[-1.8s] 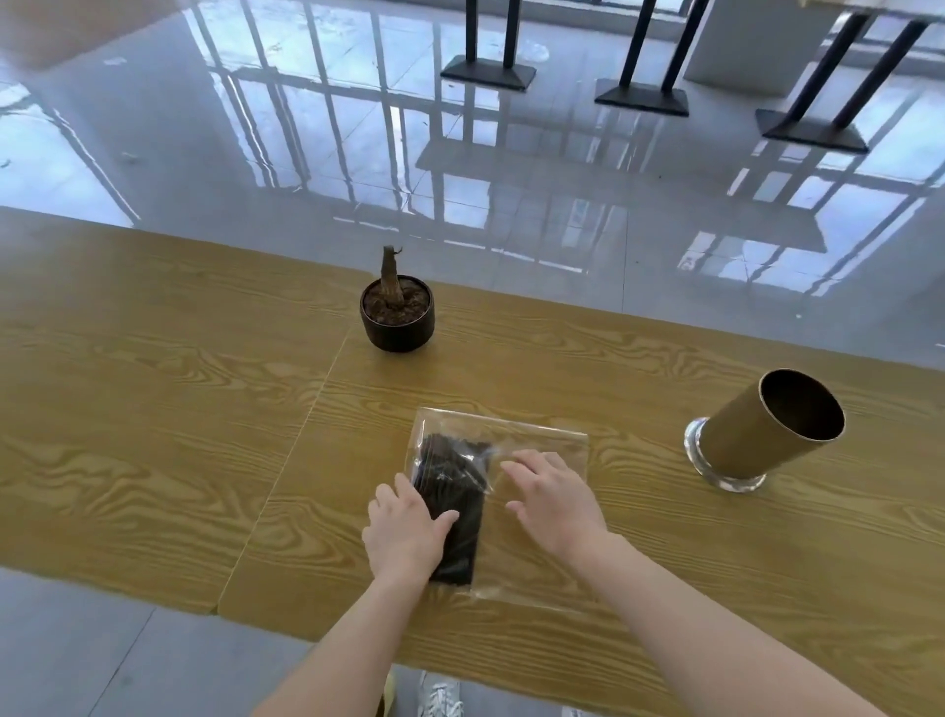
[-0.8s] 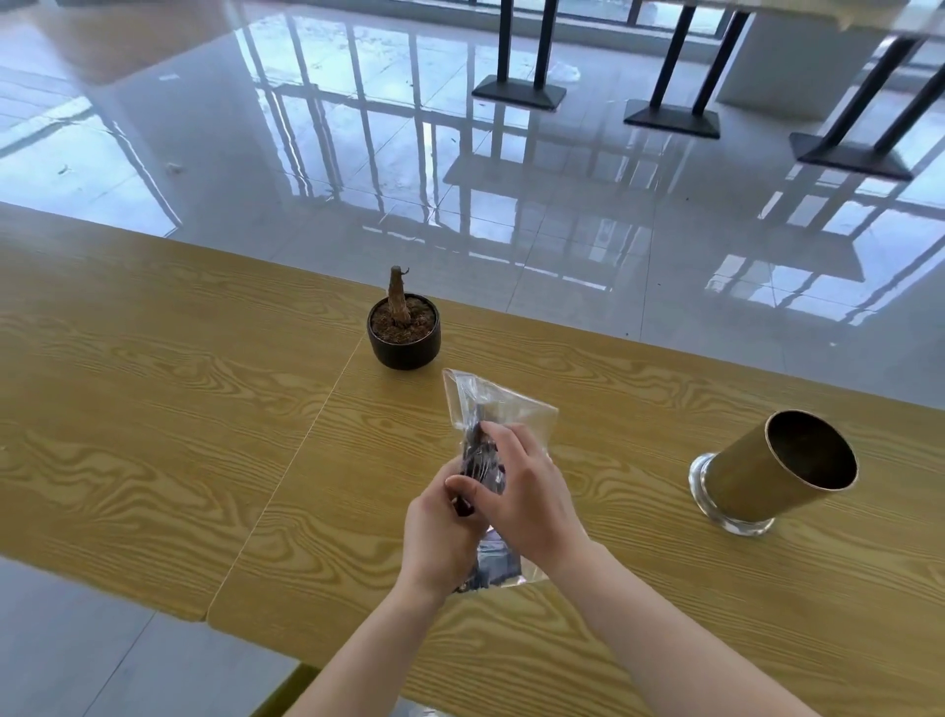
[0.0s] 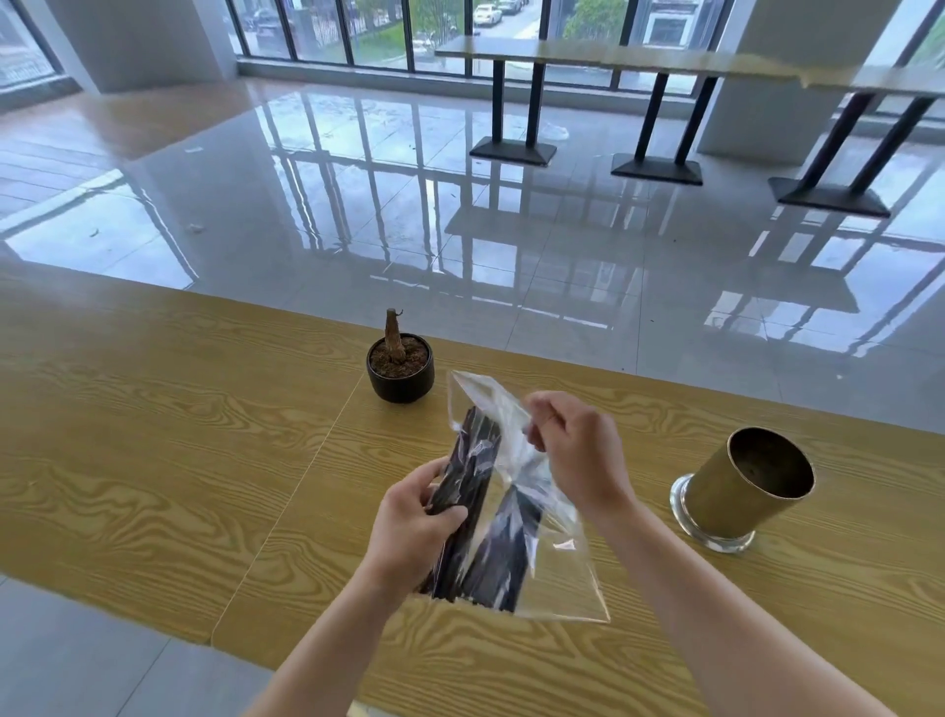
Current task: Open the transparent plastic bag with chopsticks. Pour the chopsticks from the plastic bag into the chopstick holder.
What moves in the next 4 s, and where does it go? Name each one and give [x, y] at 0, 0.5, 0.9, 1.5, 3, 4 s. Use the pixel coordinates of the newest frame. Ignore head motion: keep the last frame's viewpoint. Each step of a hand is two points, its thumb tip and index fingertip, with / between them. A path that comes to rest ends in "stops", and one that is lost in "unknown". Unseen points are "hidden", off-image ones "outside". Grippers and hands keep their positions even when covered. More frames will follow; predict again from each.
transparent plastic bag: [509, 503] [500, 475] [509, 483] [514, 445] [482, 430] [475, 360]
bundle of black chopsticks: [475, 517] [480, 505] [471, 504] [473, 497] [455, 512] [454, 450]
left hand: [464, 511]/[473, 461] [467, 495]/[468, 458] [446, 497]/[446, 448] [469, 514]/[467, 465] [446, 528]/[431, 501] [463, 455]/[469, 437]
right hand: [537, 403]/[527, 417] [496, 481]/[520, 433] [549, 392]/[545, 396] [599, 317]/[597, 317] [590, 253]/[588, 252] [575, 348]/[570, 350]

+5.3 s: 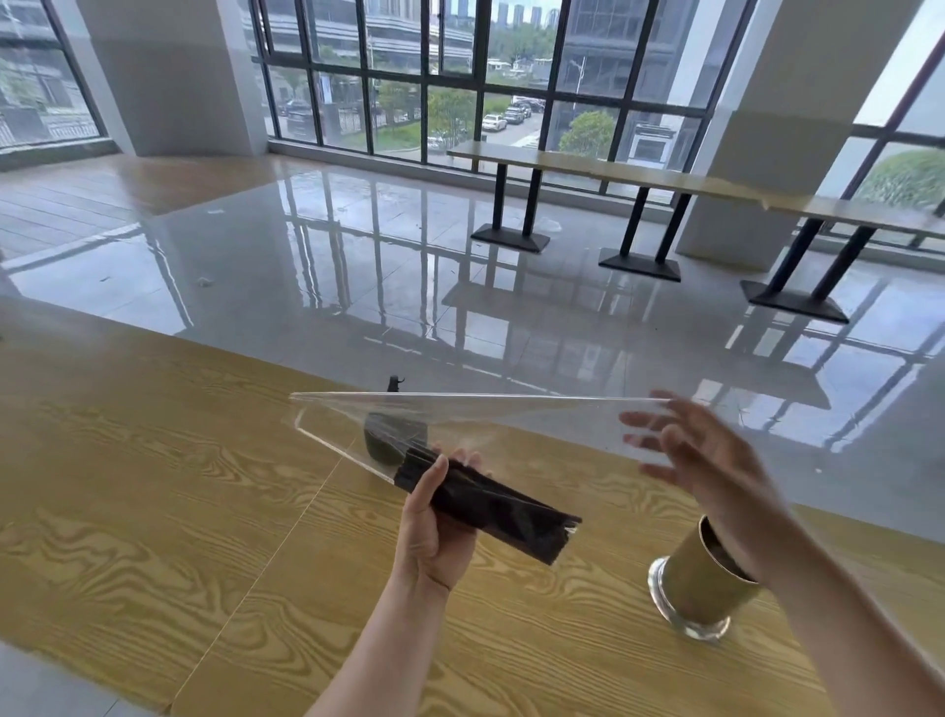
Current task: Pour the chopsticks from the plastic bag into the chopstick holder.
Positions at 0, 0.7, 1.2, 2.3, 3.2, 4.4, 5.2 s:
transparent plastic bag: [480, 451] [548, 485] [673, 535] outside outside outside [915, 460]
bundle of black chopsticks: [487, 504] [575, 534] [680, 606] outside outside outside [830, 551]
left hand: [455, 460]/[448, 449] [533, 472]/[531, 464] [624, 509]/[601, 498] [896, 614]/[889, 619] [910, 601]/[937, 620] [878, 559]/[888, 564] [830, 519]/[863, 534]
right hand: [655, 431]/[645, 394] [674, 506]/[660, 483] [849, 538]/[839, 504] outside outside outside outside

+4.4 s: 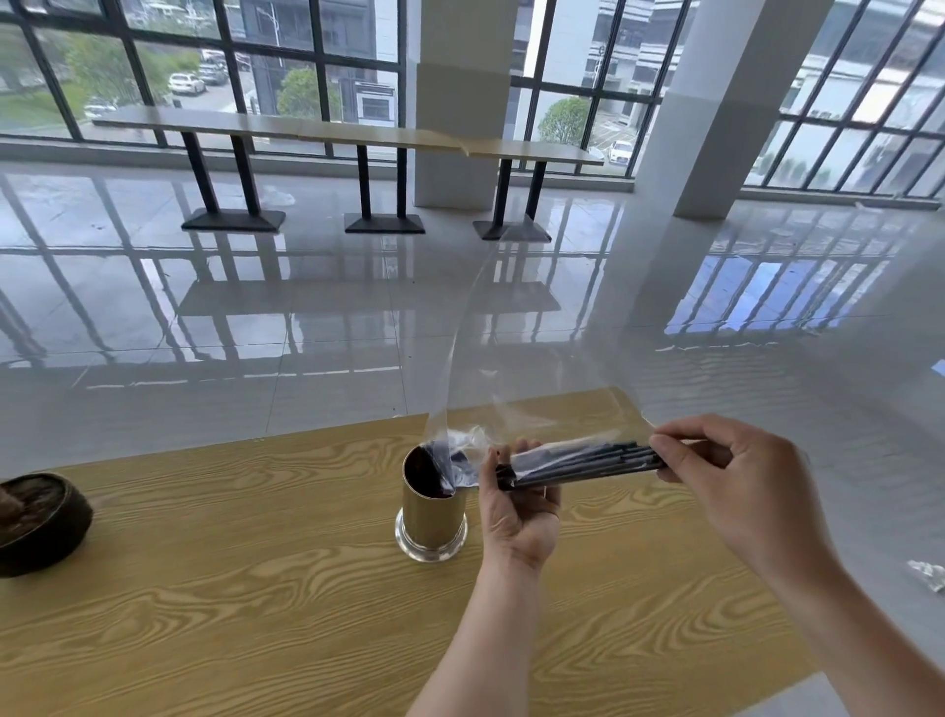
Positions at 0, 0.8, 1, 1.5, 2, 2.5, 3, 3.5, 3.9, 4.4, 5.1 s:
transparent plastic bag: [534, 392] [489, 357] [479, 359] [499, 344] [507, 338] [518, 330] [528, 328] [531, 324] [545, 302] [554, 257] [219, 454]
bundle of black chopsticks: [579, 463] [464, 455] [431, 468] [441, 468] stops
left hand: [505, 442]/[514, 442] [467, 425]/[495, 425] [461, 425]/[498, 430] [469, 421]/[511, 425] [450, 449]/[490, 453] [474, 454]/[490, 459] [456, 444]/[484, 452] [507, 444]/[506, 444] [487, 437]/[505, 450] [498, 408]/[485, 399] outside
right hand: [650, 445]/[650, 437] [595, 342]/[596, 336] [590, 342]/[590, 336] [628, 309]/[625, 310] [645, 274]/[645, 274] [664, 267]/[662, 265] [695, 242]/[692, 241] [677, 239]/[672, 239] [717, 193]/[709, 191] [745, 179]/[737, 171] [371, 410]/[367, 405]

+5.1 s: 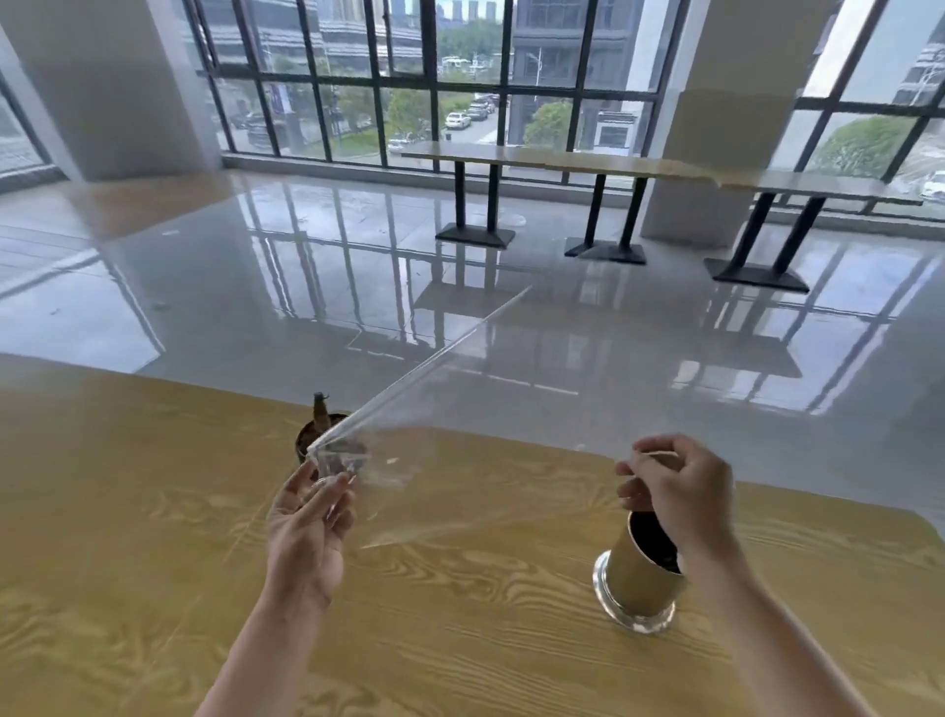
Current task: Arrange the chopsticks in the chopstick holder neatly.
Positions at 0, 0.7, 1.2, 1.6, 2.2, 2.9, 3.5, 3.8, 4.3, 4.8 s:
transparent plastic bag: [472, 444] [419, 590] [415, 590] [412, 581] [370, 575] stops
bundle of black chopsticks: [664, 548] [664, 548] [664, 548] [664, 548] [664, 548] [692, 543] [680, 517] [667, 511] stops
left hand: [349, 483]/[325, 456] [290, 565]/[273, 560] [299, 556]/[287, 534] [379, 557]/[368, 520] [556, 561]/[552, 518] [699, 559]/[678, 535] [681, 513]/[675, 508] [652, 502]/[637, 480] [650, 498]/[652, 494] [653, 487]/[657, 486]
right hand: [634, 456]/[633, 450] [518, 617]/[516, 606] [490, 595]/[503, 578] [496, 578]/[505, 556] [644, 608]/[645, 608] [700, 574]/[697, 510] [683, 508]/[683, 498] [689, 510]/[692, 477] [663, 489]/[659, 461] [657, 485]/[649, 476]

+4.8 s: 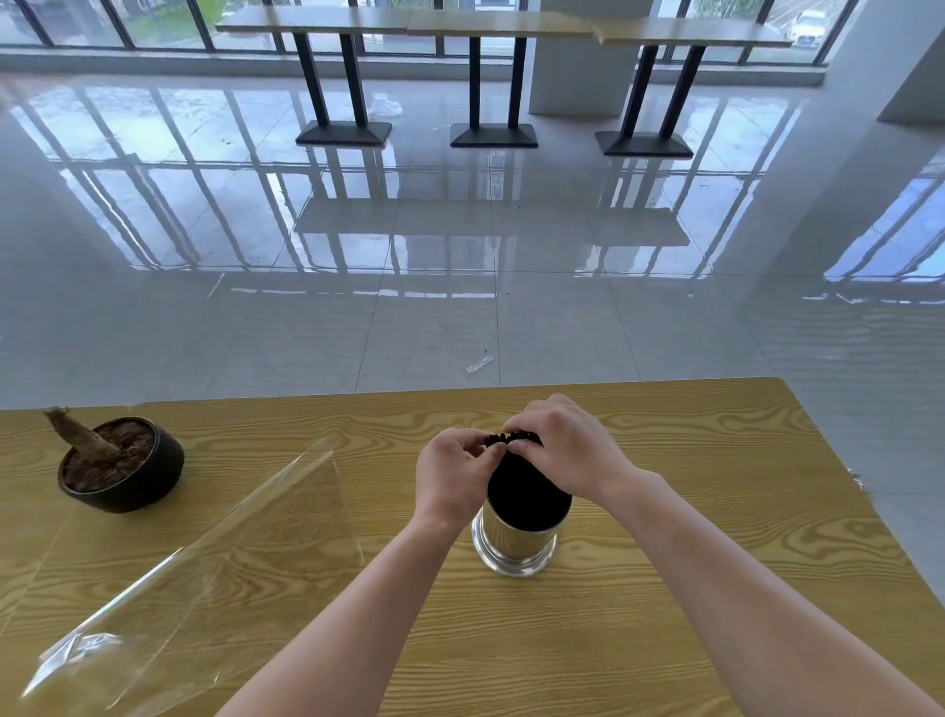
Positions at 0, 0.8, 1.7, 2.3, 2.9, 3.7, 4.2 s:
left hand: [504, 441]/[506, 442] [440, 371]/[444, 370] [464, 467]/[462, 457] [504, 443]/[495, 421] [506, 442]/[509, 439] [510, 437]/[513, 423] [499, 418]/[505, 402]
right hand: [509, 438]/[502, 427] [558, 435]/[527, 416] [622, 372]/[610, 384] [547, 458]/[558, 445] [554, 438]/[554, 434] [539, 415]/[535, 415] [544, 383]/[543, 374]

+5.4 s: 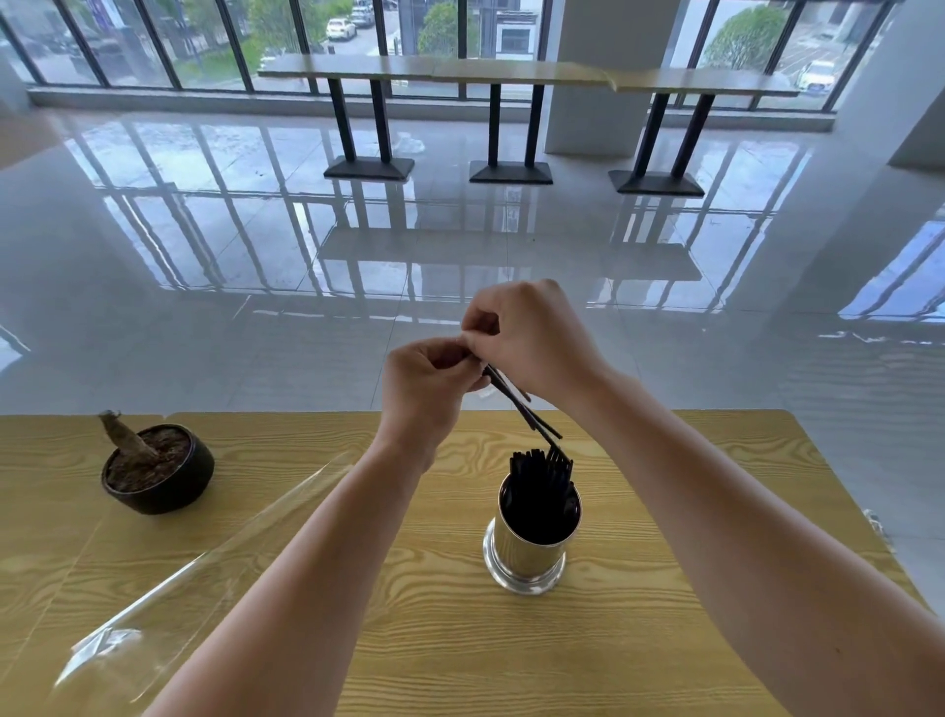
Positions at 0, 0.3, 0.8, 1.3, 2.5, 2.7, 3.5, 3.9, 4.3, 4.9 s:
left hand: [482, 357]/[488, 350] [454, 352]/[459, 347] [472, 354]/[472, 357] [401, 356]/[400, 351] [511, 475]/[500, 446] [523, 478]/[505, 449] [514, 471]/[513, 453] [513, 468]/[513, 451] [511, 465]/[511, 449] [517, 450]/[518, 455]
right hand: [470, 332]/[467, 334] [436, 330]/[442, 333] [440, 335]/[448, 329] [535, 356]/[538, 364] [577, 442]/[579, 452] [558, 474]/[560, 483] [550, 478]/[555, 463] [554, 472]/[554, 465] [550, 446]/[548, 420] [579, 452]/[566, 432]

